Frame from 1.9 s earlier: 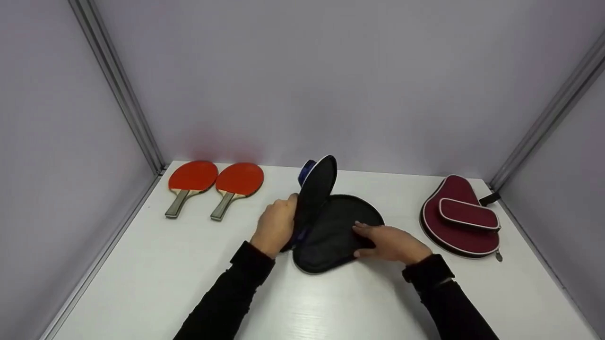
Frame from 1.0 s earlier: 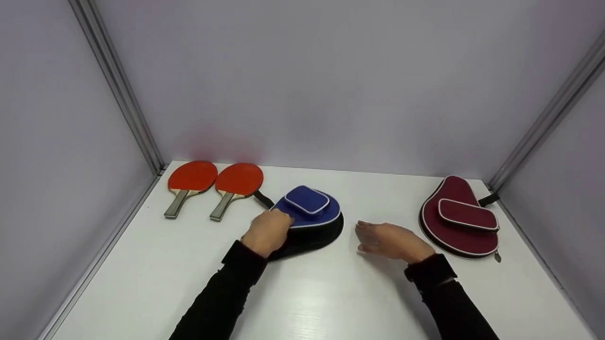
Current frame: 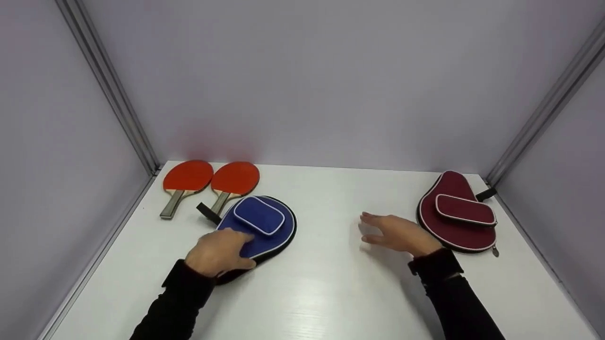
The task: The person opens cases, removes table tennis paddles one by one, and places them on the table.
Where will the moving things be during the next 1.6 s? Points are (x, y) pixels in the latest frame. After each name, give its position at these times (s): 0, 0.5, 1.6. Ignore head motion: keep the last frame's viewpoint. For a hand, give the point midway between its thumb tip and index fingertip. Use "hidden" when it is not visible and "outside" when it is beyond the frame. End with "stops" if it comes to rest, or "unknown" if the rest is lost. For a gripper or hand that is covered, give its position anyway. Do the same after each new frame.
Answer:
right hand: (363, 224) (409, 195) unknown

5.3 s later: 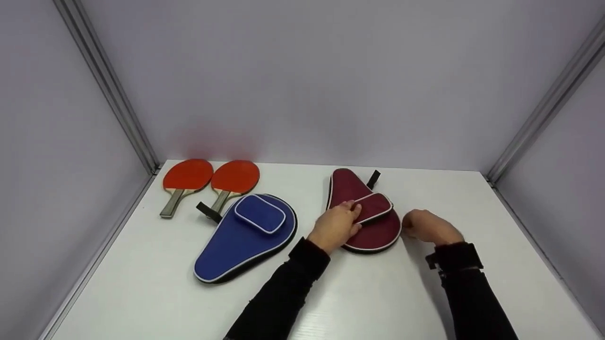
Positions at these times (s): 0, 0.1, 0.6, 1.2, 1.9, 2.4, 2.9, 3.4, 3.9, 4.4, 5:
maroon paddle case: (362, 212) (362, 212) (362, 210) (362, 211) (361, 212) (370, 223) (373, 228) (372, 227) (367, 216) (365, 207) (364, 201)
left hand: (360, 214) (360, 213) (360, 211) (360, 211) (362, 217) (375, 234) (358, 239) (344, 230) (343, 221) (342, 212) (342, 209)
right hand: (403, 233) (403, 234) (407, 238) (393, 252) (401, 246) (419, 228) (420, 221) (419, 223) (417, 221) (413, 224) (384, 236)

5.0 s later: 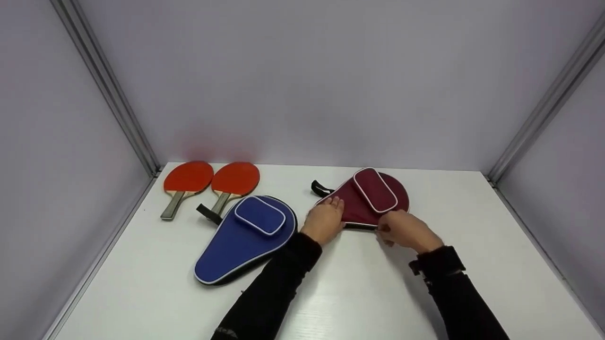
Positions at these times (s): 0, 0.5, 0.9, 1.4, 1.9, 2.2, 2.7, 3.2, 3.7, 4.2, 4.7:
maroon paddle case: (364, 202) (360, 206) (357, 215) (353, 223) (352, 220) (348, 214) (343, 206) stops
left hand: (343, 210) (350, 225) (360, 248) (372, 258) (364, 244) (361, 235) (357, 226) unknown
right hand: (385, 237) (392, 229) (395, 224) (392, 223) (391, 223) (387, 225) (386, 228) (386, 243) (374, 250) (362, 247) (370, 226)

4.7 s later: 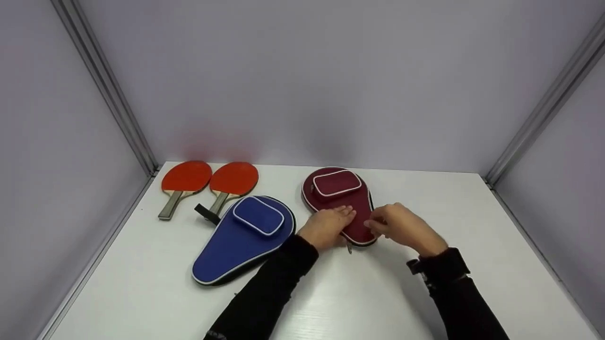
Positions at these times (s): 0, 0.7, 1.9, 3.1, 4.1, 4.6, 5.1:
maroon paddle case: (340, 204) (345, 215) (350, 225) (328, 216) (315, 212) (313, 212) hidden
left hand: (351, 226) (352, 242) (355, 251) (313, 185) (298, 212) (298, 217) unknown
right hand: (368, 227) (378, 208) (377, 211) (369, 221) (360, 223) (335, 242) (338, 232)

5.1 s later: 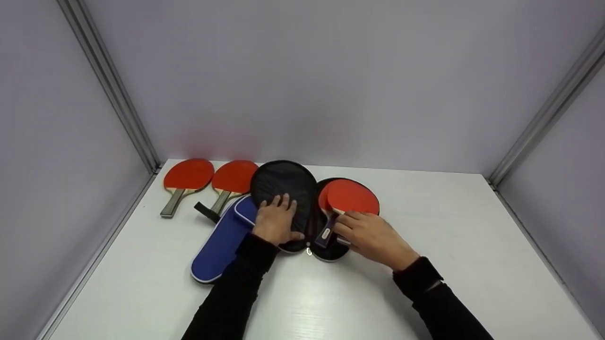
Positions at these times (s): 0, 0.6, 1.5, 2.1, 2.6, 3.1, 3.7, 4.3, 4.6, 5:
red paddle with purple handle: (352, 204) (355, 199) (416, 175) (460, 177) (477, 187) (476, 186) (471, 183) (468, 191) (464, 195) (464, 195)
right hand: (341, 232) (365, 203) (442, 174) (488, 177) (500, 180) (517, 183) (502, 197) (496, 218) (490, 226) (485, 225)

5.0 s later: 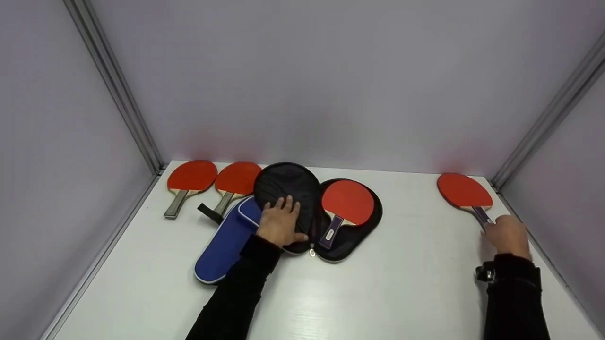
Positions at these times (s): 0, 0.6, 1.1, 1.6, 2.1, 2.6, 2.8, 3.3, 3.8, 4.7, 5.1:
red paddle with purple handle: (345, 210) (345, 210) (345, 210) (345, 210) (345, 210) (345, 210) (345, 210) (346, 209) (350, 211) (358, 201) (360, 192)
right hand: (489, 227) (477, 189) (432, 183) (396, 189) (365, 204) (342, 225) (336, 230) (329, 238) (331, 243) (351, 222) (365, 205)

